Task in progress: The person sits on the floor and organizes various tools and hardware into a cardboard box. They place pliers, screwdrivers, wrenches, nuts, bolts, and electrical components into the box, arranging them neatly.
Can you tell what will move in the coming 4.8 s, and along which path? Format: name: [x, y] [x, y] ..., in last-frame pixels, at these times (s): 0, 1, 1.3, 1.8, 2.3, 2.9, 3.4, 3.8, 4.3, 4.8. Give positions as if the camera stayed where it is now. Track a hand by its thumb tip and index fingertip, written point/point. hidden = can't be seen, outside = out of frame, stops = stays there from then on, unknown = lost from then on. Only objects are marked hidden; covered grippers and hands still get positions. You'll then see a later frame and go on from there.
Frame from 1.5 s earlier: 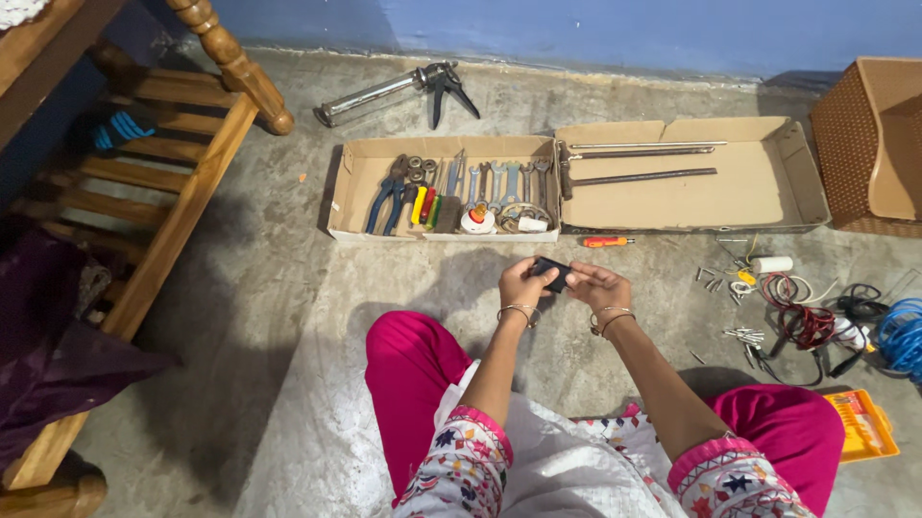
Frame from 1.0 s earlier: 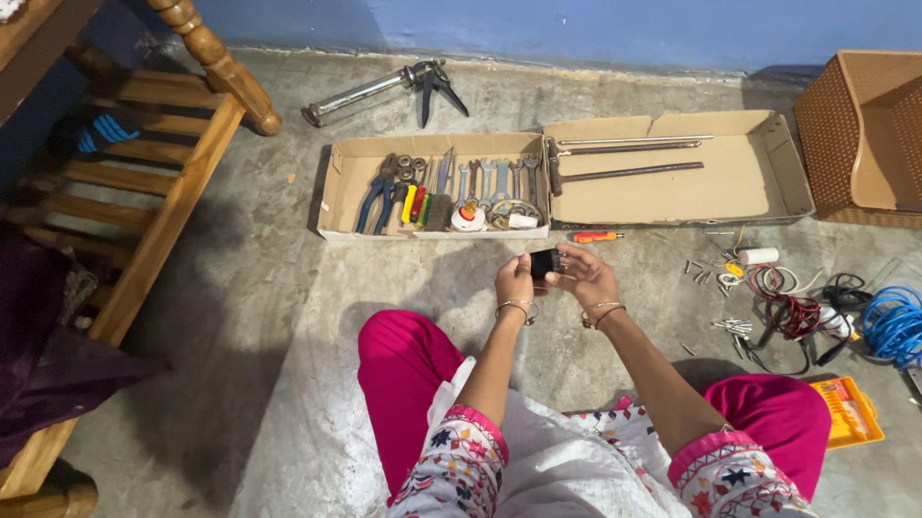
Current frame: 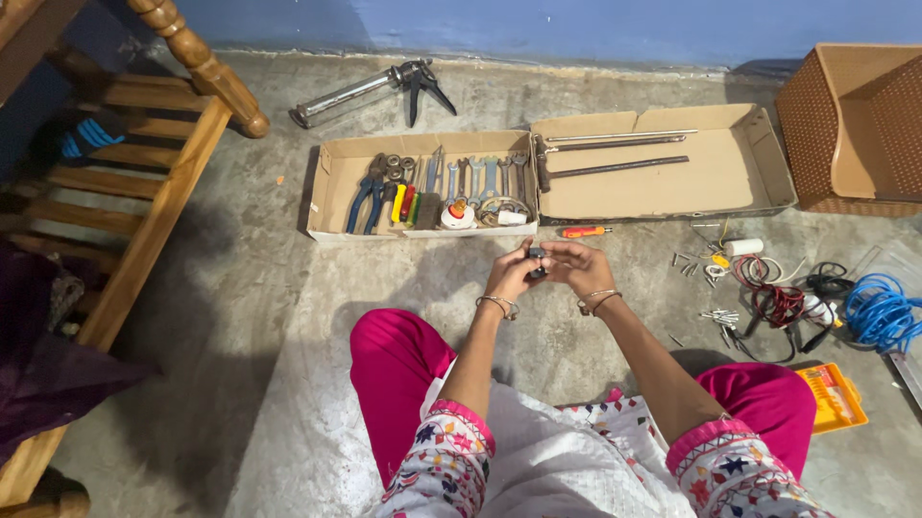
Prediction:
black plug adapter: [536, 262] [530, 253] [527, 249] [510, 252] [511, 238] stops
left hand: [535, 260]/[543, 249] [520, 250]/[530, 240] [517, 243]/[517, 238] [500, 238]/[506, 246] [511, 225]/[506, 213] [509, 225]/[506, 223] [502, 227]/[505, 223] [515, 244]/[514, 217] [517, 243]/[517, 230] [517, 243]/[520, 225]
right hand: [547, 263]/[544, 247] [543, 247]/[542, 247] [544, 242]/[549, 242] [520, 245]/[526, 243] [531, 223]/[536, 233] [526, 238]/[532, 248] [532, 243]/[532, 245] [540, 244]/[540, 240] [533, 242]/[533, 240] [532, 239]/[531, 237]

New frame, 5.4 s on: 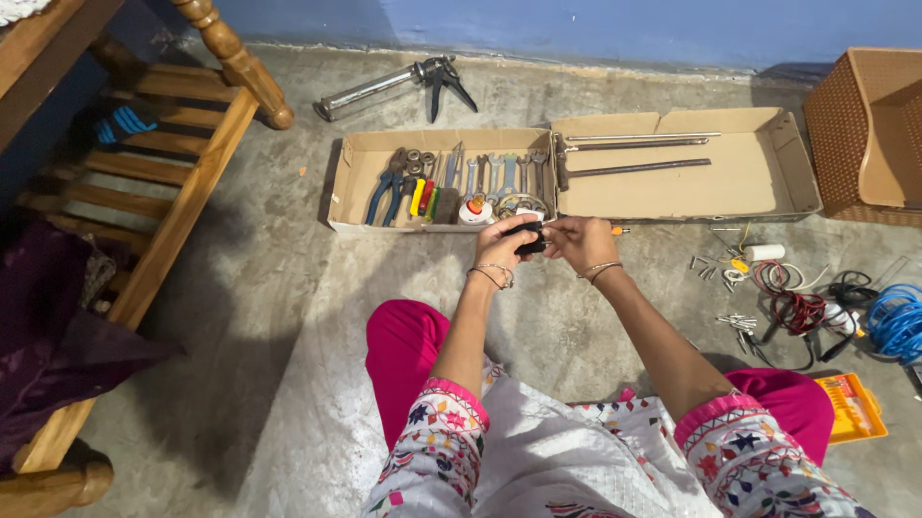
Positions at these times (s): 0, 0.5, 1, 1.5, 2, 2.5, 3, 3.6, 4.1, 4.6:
black plug adapter: [527, 239] [518, 236] [509, 236] [502, 233] [479, 231] [438, 211] [414, 219] [415, 218] stops
left hand: [531, 234]/[534, 218] [522, 234]/[523, 217] [513, 241]/[511, 215] [488, 246]/[489, 217] [467, 241]/[465, 222] [423, 214]/[421, 208] [408, 220]/[401, 208] [408, 221]/[402, 217] [403, 213]/[397, 210] [420, 217]/[408, 203]
right hand: [548, 232]/[546, 231] [536, 230]/[535, 229] [527, 236]/[526, 226] [526, 235]/[522, 220] [488, 224]/[489, 215] [445, 207]/[444, 198] [418, 210]/[412, 199] [417, 212]/[410, 202] [417, 214]/[410, 202] [428, 224]/[419, 197]

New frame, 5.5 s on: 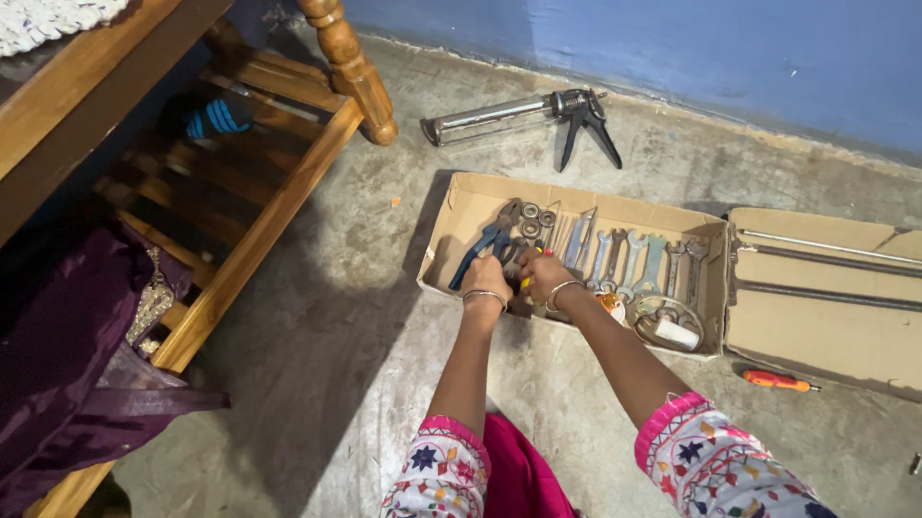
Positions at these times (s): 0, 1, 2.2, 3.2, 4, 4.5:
black plug adapter: [514, 292] [498, 294] [498, 292] [497, 309] stops
blue-handled pliers: [491, 239] [491, 240] [487, 240] [487, 261] stops
left hand: [503, 288]/[496, 275] [462, 266]/[463, 258] [473, 291]/[469, 276] [547, 342]/[549, 328] [660, 405]/[671, 392] [734, 441]/[742, 425]
right hand: [526, 291]/[523, 265] [500, 312]/[504, 279] [511, 301]/[512, 269] [586, 356]/[579, 343] [723, 430]/[720, 412] [844, 480]/[845, 465]

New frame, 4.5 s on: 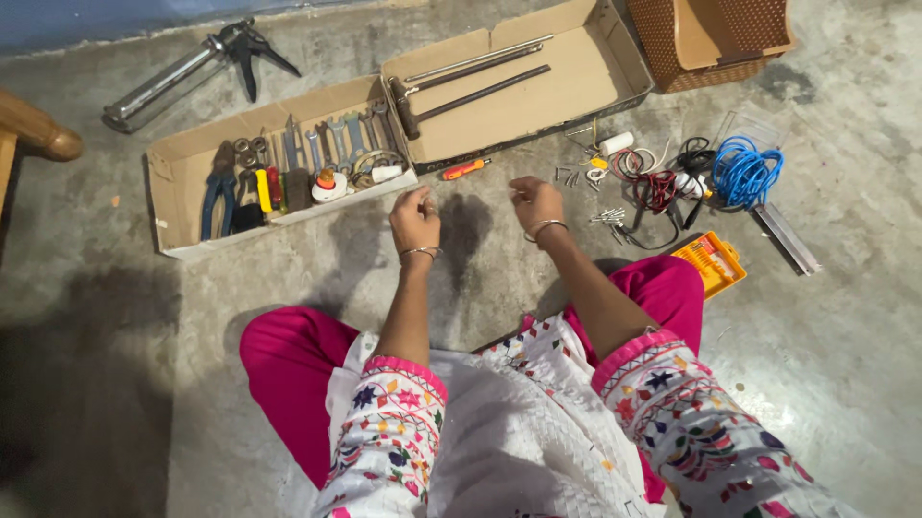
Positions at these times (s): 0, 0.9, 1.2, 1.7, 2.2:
left hand: [429, 202]/[427, 188] [549, 188]/[550, 177] [585, 199]/[590, 186] [598, 210]/[601, 199] [581, 183]/[581, 166]
right hand: [513, 194]/[511, 185] [586, 192]/[589, 184] [616, 196]/[626, 186] [626, 206]/[635, 191] [615, 165]/[612, 141]

